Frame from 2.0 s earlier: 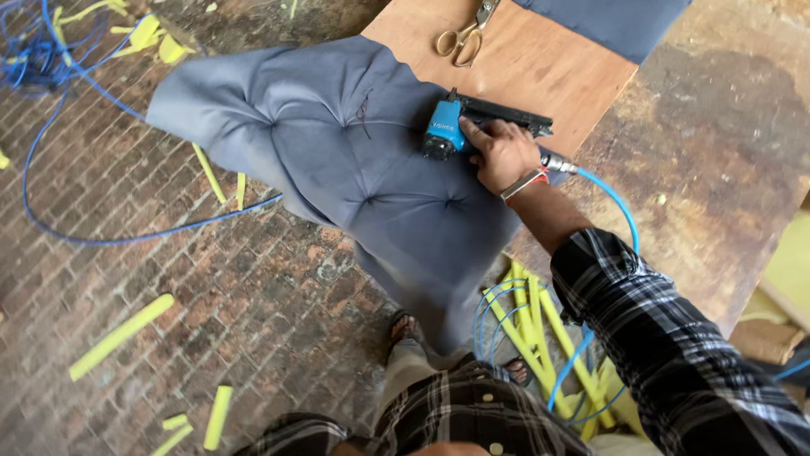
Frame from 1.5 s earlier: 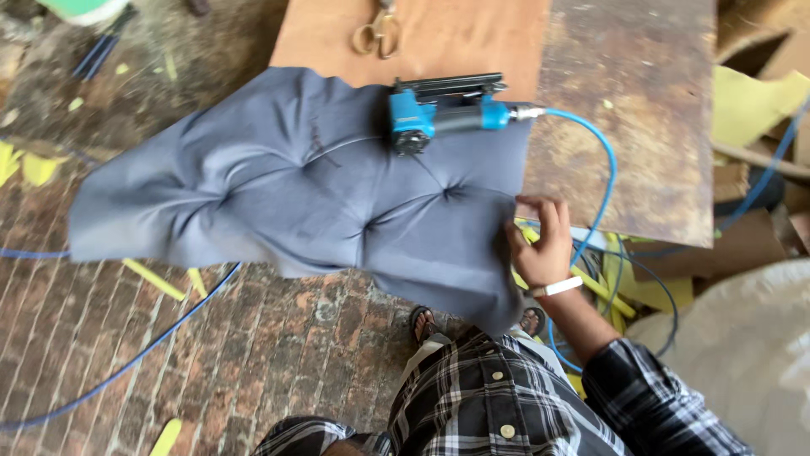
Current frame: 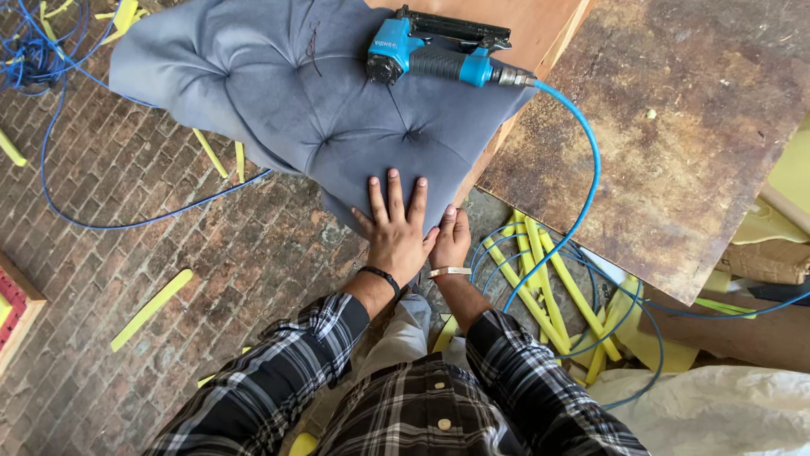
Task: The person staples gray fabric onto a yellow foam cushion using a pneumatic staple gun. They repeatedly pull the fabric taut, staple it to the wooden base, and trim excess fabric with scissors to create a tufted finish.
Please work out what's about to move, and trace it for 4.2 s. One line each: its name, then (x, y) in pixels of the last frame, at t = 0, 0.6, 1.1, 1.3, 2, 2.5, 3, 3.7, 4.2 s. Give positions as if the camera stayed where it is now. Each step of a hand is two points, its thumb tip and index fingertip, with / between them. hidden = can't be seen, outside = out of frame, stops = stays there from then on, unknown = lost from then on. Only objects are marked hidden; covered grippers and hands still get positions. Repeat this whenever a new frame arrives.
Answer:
blue pneumatic staple gun: (435, 53) (430, 47) (503, 244) (484, 241) (462, 268) (501, 237) (501, 226) (501, 232) (475, 279)
gray tufted fabric cover: (323, 108) (304, 98) (321, 104) (324, 103) (318, 105) (318, 105) (321, 107) (320, 108) (331, 110)
left hand: (437, 231)/(423, 181) (436, 230)/(427, 177) (432, 233)/(427, 176) (428, 234)/(423, 173) (399, 239)/(415, 170) (399, 235)/(423, 176) (396, 234)/(423, 178) (412, 246)/(427, 176) (425, 197)/(441, 152)
right hand: (452, 197)/(444, 210) (422, 93)/(438, 14) (493, 265)/(491, 237) (481, 265)/(478, 241) (457, 292)/(452, 270) (491, 238)/(477, 233) (498, 225)/(474, 223) (490, 241)/(485, 241) (456, 276)/(454, 276)

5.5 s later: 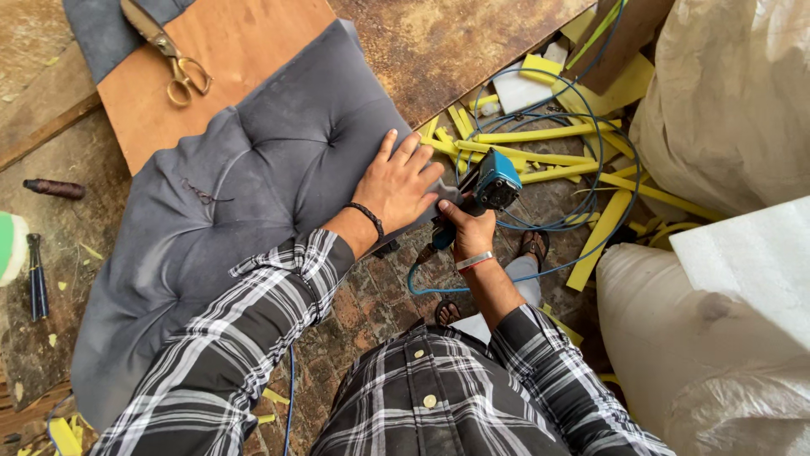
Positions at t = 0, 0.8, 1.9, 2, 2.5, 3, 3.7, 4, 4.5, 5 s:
blue pneumatic staple gun: (481, 193) (476, 160) (463, 199) (463, 194) (468, 186) (463, 232) (426, 236) (420, 236) (428, 268) (412, 266)
gray tufted fabric cover: (240, 215) (245, 209) (251, 190) (250, 189) (250, 190) (248, 218) (245, 210) stops
left hand: (434, 198)/(436, 166) (446, 184)/(432, 149) (411, 185)/(395, 150) (411, 185)/(395, 150) (417, 184)/(393, 142) (378, 188)/(359, 146) (375, 216)/(375, 168) (374, 232)/(379, 180) (371, 237)/(382, 183) (361, 213)/(381, 180)
right hand: (438, 198)/(459, 193) (440, 179)/(453, 174) (462, 203)/(443, 210) (464, 201)/(444, 208) (470, 202)/(451, 200) (455, 258)/(458, 246) (389, 235)/(393, 236) (377, 229)/(391, 235) (404, 277)/(412, 280) (395, 283)/(397, 267)

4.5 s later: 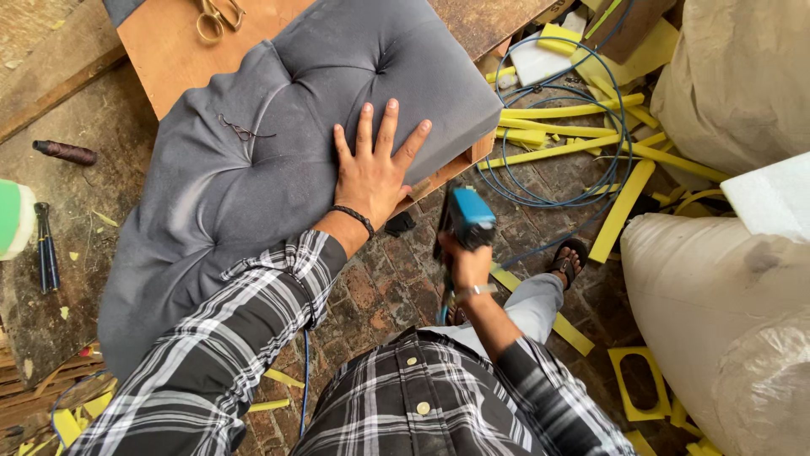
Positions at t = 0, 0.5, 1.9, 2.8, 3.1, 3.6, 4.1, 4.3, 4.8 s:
blue pneumatic staple gun: (466, 224) (448, 223) (477, 196) (506, 175) (501, 191) (335, 33) (355, 30) (372, 32) (400, 58)
gray tufted fabric cover: (278, 158) (278, 157) (269, 173) (278, 170) (281, 168) (273, 154) (274, 153) (304, 154) (276, 200)
left hand: (408, 189)/(428, 121) (399, 163)/(427, 119) (390, 163)/(422, 123) (400, 148)/(434, 103) (402, 182)/(403, 124) (334, 232)/(315, 194) (122, 313)/(109, 321) (128, 288)/(169, 282) (97, 312)/(104, 314)
right hand: (440, 235)/(448, 238) (431, 240)/(432, 225) (475, 196)/(458, 202) (501, 214)/(496, 161) (496, 222)/(480, 167) (337, 99)/(312, 16) (333, 85)/(329, 17) (349, 86)/(337, 37) (300, 271)/(303, 276)

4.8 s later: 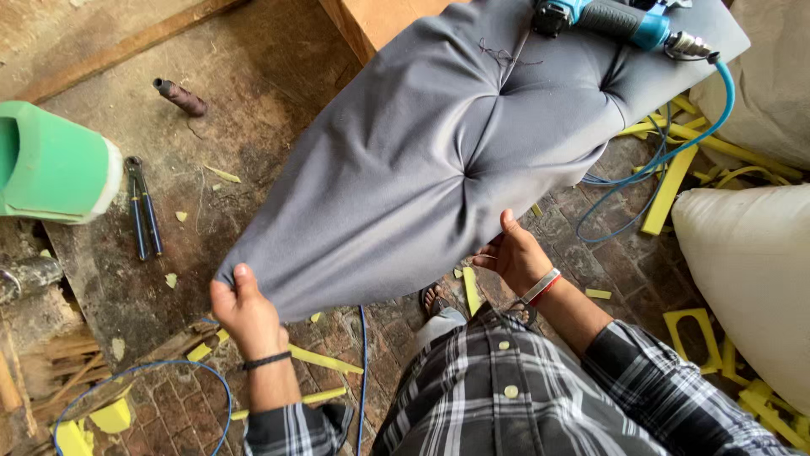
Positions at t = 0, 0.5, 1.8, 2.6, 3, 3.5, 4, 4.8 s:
blue pneumatic staple gun: (601, 15) (601, 15) (601, 15) (601, 15) outside outside (588, 16) (598, 13)
gray tufted fabric cover: (468, 146) (491, 145) (496, 143) (498, 116) (489, 92) (498, 85) stops
left hand: (248, 271)/(253, 274) (333, 195)/(325, 187) (449, 201)/(459, 182) (440, 203)/(440, 198) (452, 203)/(440, 189) (420, 144)/(407, 132) (323, 28)/(314, 17) outside
right hand: (503, 213)/(488, 223) (487, 234)/(483, 248) (505, 234)/(505, 267) (590, 143)/(589, 136) (578, 46)/outside (555, 52)/outside (580, 39)/outside (590, 41)/outside

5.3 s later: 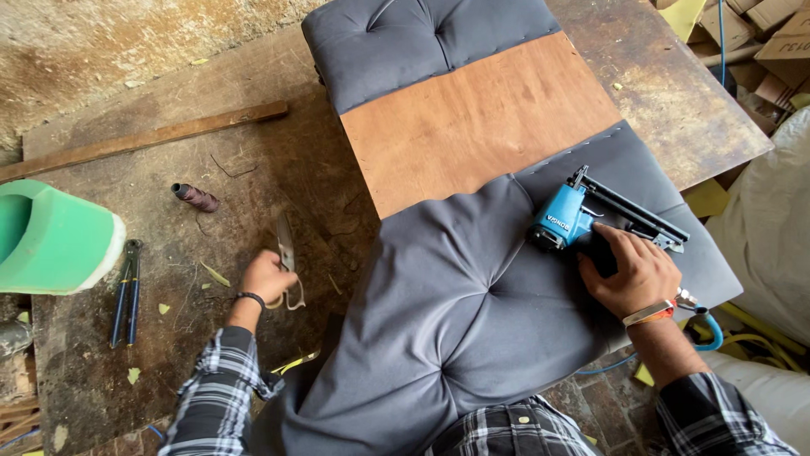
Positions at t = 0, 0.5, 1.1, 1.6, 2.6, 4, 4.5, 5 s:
blue pneumatic staple gun: (596, 224) (595, 221) (610, 184) (795, 263) (687, 127) stops
brass-handled scissors: (287, 261) (291, 268) (274, 272) (274, 272) hidden hidden hidden hidden
gray tufted fabric cover: (481, 310) (481, 310) (540, 295) (725, 221) outside (788, 275) (761, 288) (749, 287)
wooden base with padded cushions: (478, 120) (478, 120) (500, 110) (575, 86) (578, 111) stops
left hand: (298, 273)/(282, 258) (302, 303)/(286, 280) (336, 381)/(345, 370) (647, 367)/(643, 358) (630, 241)/(667, 233) (622, 248)/(632, 257) (635, 257)/(723, 228) (632, 212)/(703, 197)
right hand: (584, 256)/(598, 226) (582, 253)/(595, 224) (604, 218)/(610, 188) (782, 298)/(807, 260) (636, 256)/(678, 234) (614, 304)/(617, 304) (599, 284)/(598, 280) (622, 263)/(626, 241)

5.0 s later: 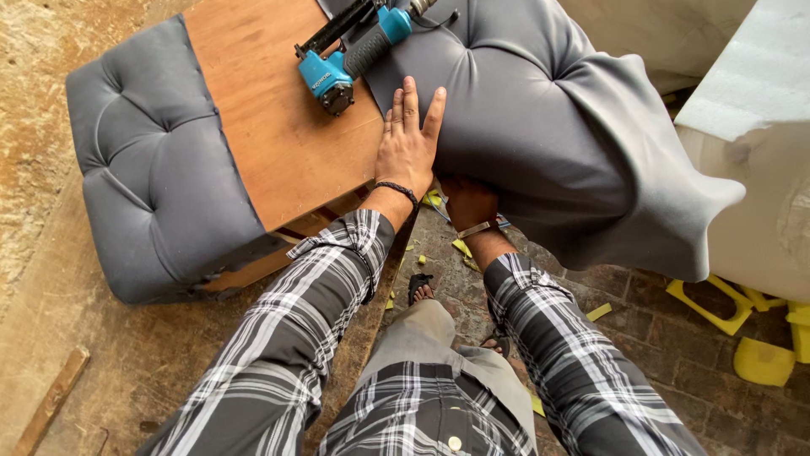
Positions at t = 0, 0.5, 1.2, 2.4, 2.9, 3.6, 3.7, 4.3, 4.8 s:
blue pneumatic staple gun: (352, 53) (352, 53) (369, 58) (449, 217) (444, 215) (454, 231) (455, 230) (459, 232) (449, 220)
gray tufted fabric cover: (538, 120) (544, 103) (518, 70) (544, 128) (541, 128) (534, 129) stops
left hand: (415, 141)/(438, 87) (418, 127)/(437, 84) (434, 131)/(443, 95) (427, 127)/(439, 89) (418, 147)/(440, 88) (409, 166)/(416, 161) (411, 163)/(412, 162) (419, 169)/(409, 170) (412, 179)/(402, 179)
right hand: (450, 186)/(434, 168) (447, 186)/(436, 177) (393, 87)/(362, 43) (452, 236)/(460, 203) (447, 233)/(453, 200) (444, 240)/(443, 217) (443, 238)/(442, 221) (448, 239)/(445, 215) (431, 228)/(434, 213)

